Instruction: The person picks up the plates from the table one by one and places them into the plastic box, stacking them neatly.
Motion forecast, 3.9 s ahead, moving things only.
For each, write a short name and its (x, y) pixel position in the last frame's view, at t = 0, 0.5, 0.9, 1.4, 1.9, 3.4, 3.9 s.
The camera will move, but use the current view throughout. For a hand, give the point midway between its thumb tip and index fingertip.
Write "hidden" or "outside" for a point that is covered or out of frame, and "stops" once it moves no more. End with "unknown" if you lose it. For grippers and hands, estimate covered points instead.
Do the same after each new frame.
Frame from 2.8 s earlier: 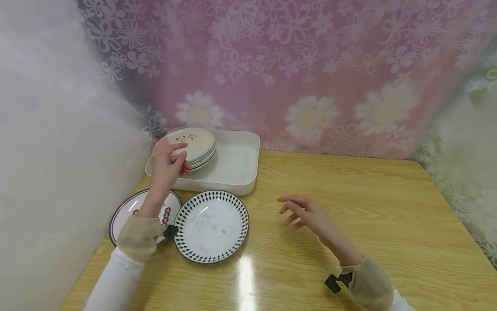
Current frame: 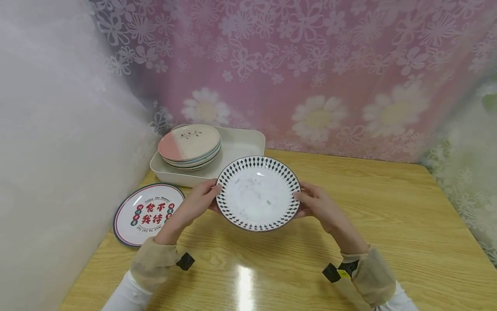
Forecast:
white plate with black diamond rim: (258, 194) (251, 189) (233, 174) (199, 141) (187, 136) stops
left hand: (231, 186) (223, 184) (206, 173) (178, 152) (171, 147) (169, 144) (147, 145)
right hand: (296, 188) (291, 183) (288, 182) (287, 186) (287, 189) (289, 193) (286, 194)

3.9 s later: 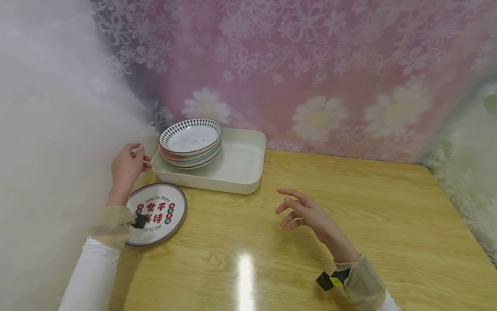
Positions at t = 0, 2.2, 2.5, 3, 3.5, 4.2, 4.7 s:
white plate with red Chinese characters: (152, 214) hidden (158, 211) (176, 201) (189, 167) (188, 130) (190, 135)
right hand: (286, 195) (275, 201) (275, 201) (272, 203) (273, 202) (277, 203) (279, 204)

